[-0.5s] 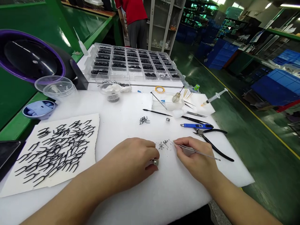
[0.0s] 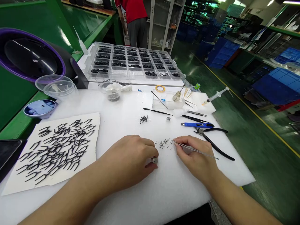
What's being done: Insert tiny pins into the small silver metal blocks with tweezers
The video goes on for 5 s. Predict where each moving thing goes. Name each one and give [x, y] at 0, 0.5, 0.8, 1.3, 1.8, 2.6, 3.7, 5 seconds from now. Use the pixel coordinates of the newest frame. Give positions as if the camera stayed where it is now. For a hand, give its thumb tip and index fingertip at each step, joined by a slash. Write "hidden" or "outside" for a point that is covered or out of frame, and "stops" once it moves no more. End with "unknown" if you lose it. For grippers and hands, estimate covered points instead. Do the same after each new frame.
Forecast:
metal tweezers: [195, 151] [202, 142] [187, 129] [190, 140] [188, 139] [184, 149] [175, 131] [175, 130]
small silver metal block: [154, 161] [151, 147] [144, 132] [149, 134] [149, 135] [148, 134] stops
left hand: [152, 163]/[152, 167] [151, 150]/[154, 149] [146, 136]/[152, 132] [148, 137]/[156, 134] [148, 138]/[155, 135] [149, 136]/[158, 134] [150, 137]/[150, 135] [151, 135]/[150, 133]
right hand: [179, 144]/[176, 143] [180, 142]/[179, 142] [161, 133]/[157, 134] [160, 137]/[157, 137] [160, 137]/[156, 138] [159, 139]/[154, 141] [164, 141]/[161, 142] [164, 140]/[160, 141]

